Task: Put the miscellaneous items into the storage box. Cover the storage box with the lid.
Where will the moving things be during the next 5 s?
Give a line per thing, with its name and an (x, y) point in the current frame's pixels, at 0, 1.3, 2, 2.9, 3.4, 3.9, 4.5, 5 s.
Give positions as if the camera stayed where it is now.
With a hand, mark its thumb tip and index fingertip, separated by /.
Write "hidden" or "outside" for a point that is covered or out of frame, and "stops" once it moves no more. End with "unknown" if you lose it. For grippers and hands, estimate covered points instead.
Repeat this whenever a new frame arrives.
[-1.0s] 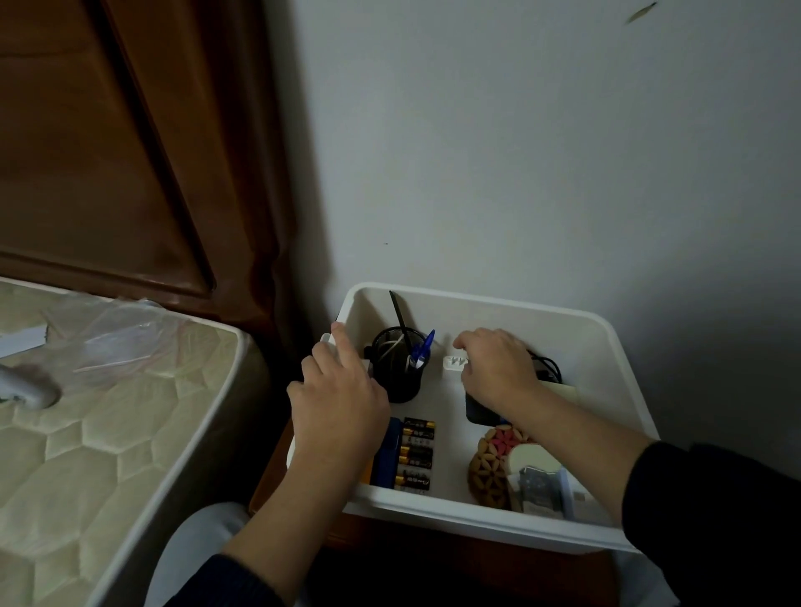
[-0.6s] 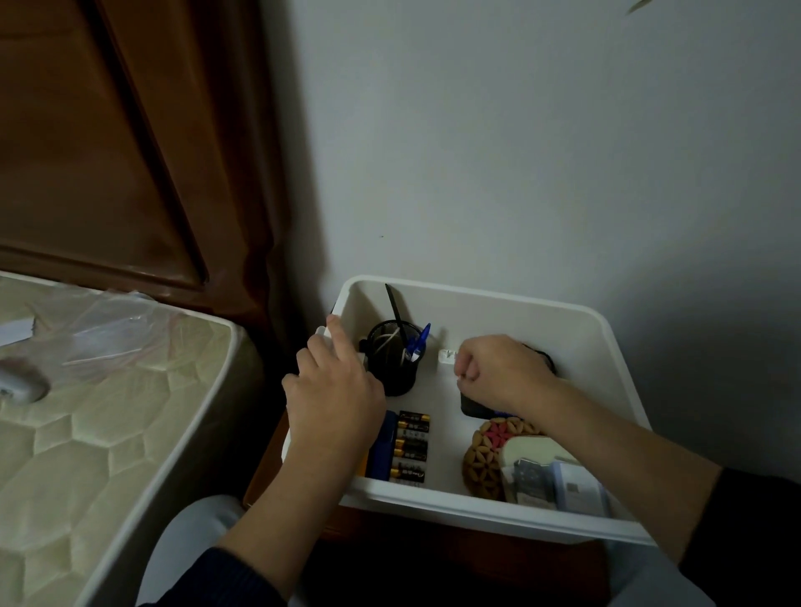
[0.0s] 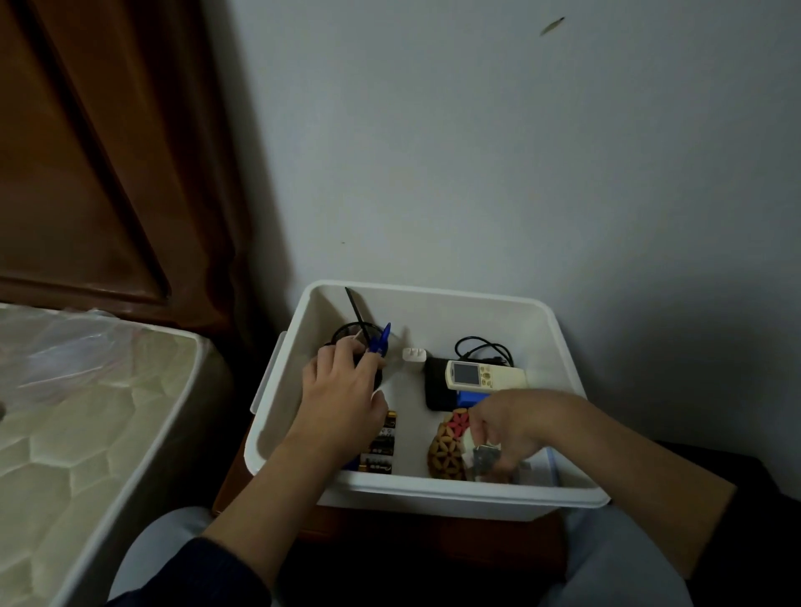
small clear case with gray contents: (486, 459) (393, 393) (392, 397) (392, 397) (392, 397) (392, 397) hidden hidden
left hand: (380, 388)/(382, 355) (336, 383)/(314, 354) (336, 386)/(314, 357) (329, 363)/(295, 323) (323, 393)/(289, 357) (294, 406)/(270, 370) unknown
right hand: (497, 475)/(477, 442) (407, 397)/(409, 391) (416, 387)/(409, 373) (448, 354)/(442, 330) (515, 390)/(572, 354) (536, 387)/(566, 364) outside outside

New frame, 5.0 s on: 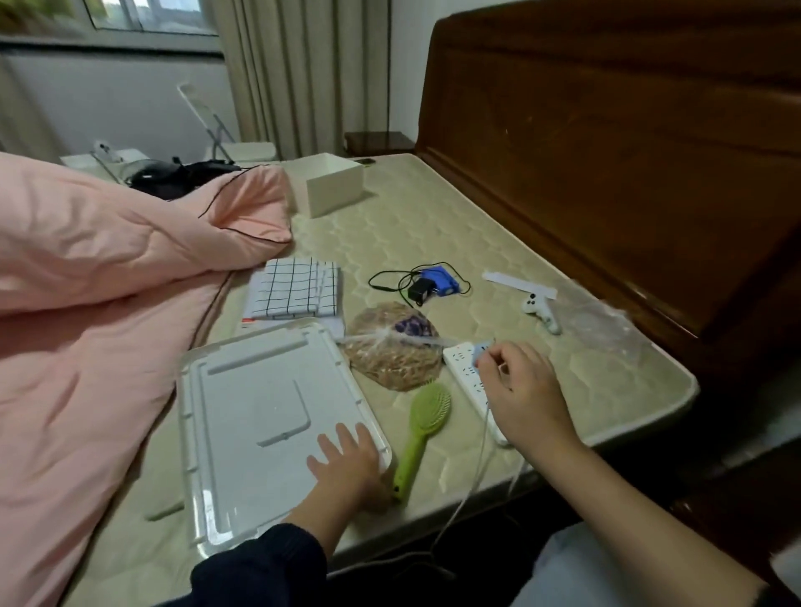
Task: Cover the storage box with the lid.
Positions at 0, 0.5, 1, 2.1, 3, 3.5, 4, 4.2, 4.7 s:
white storage box lid with gray handle: (278, 423) (294, 376) outside outside outside outside outside outside outside
left hand: (382, 494)/(355, 423) (360, 359)/(373, 341) (719, 190)/(750, 158) outside outside outside outside outside outside
right hand: (486, 360)/(485, 375) (502, 349)/(498, 364) outside outside outside outside outside outside outside

